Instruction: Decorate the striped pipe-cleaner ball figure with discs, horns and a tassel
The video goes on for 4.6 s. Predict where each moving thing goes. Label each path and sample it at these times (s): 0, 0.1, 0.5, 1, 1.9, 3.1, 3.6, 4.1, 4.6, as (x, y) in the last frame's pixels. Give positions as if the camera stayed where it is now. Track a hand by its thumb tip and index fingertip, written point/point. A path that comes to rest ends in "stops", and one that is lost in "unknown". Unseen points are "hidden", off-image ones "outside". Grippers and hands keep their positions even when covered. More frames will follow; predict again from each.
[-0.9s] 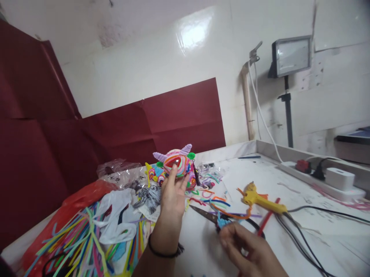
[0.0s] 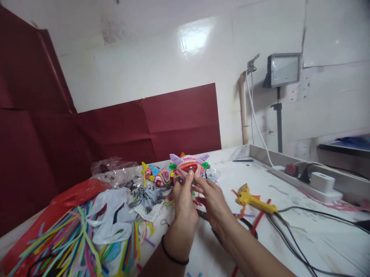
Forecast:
striped pipe-cleaner ball figure with purple horns: (190, 168) (191, 169) (193, 172) (194, 170) (201, 165) (193, 168) (185, 165) (177, 163) (174, 161)
left hand: (193, 171)/(191, 173) (194, 172)/(192, 173) (197, 173)/(195, 173) (199, 173)/(196, 173) (195, 173)/(181, 159) (194, 177)/(180, 162) (186, 171)/(176, 163) (177, 167)/(169, 164) (174, 166)/(168, 166)
right hand: (192, 174)/(193, 180) (192, 174)/(192, 178) (194, 174)/(195, 177) (198, 170)/(203, 178) (208, 163)/(205, 166) (199, 171)/(198, 176) (195, 206)/(198, 209) (191, 255)/(189, 266) (190, 255)/(189, 263)

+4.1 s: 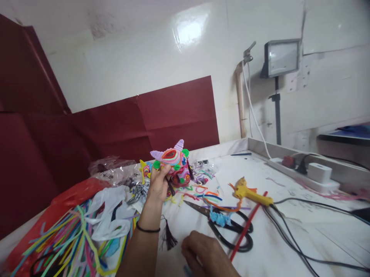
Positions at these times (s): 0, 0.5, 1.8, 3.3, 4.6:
striped pipe-cleaner ball figure with purple horns: (171, 160) (168, 158) (170, 162) (179, 163) (172, 162)
left hand: (171, 164)/(164, 161) (167, 163)/(162, 163) (167, 160)/(163, 164) (178, 162)/(172, 166) (167, 160)/(166, 164)
right hand: (186, 249)/(184, 260) (186, 249)/(185, 257) (185, 243)/(191, 252) (184, 186)/(188, 192) (172, 276)/outside

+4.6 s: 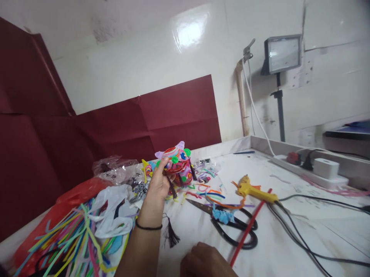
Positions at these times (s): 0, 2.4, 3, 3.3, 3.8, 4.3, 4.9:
striped pipe-cleaner ball figure with purple horns: (173, 159) (161, 155) (180, 158) (185, 160) (195, 163) (193, 167) (192, 165)
left hand: (168, 158)/(167, 161) (159, 154)/(155, 157) (179, 160)/(172, 162) (186, 162)/(178, 162) (196, 166)/(186, 158) (200, 168)/(184, 158) (199, 168)/(183, 157)

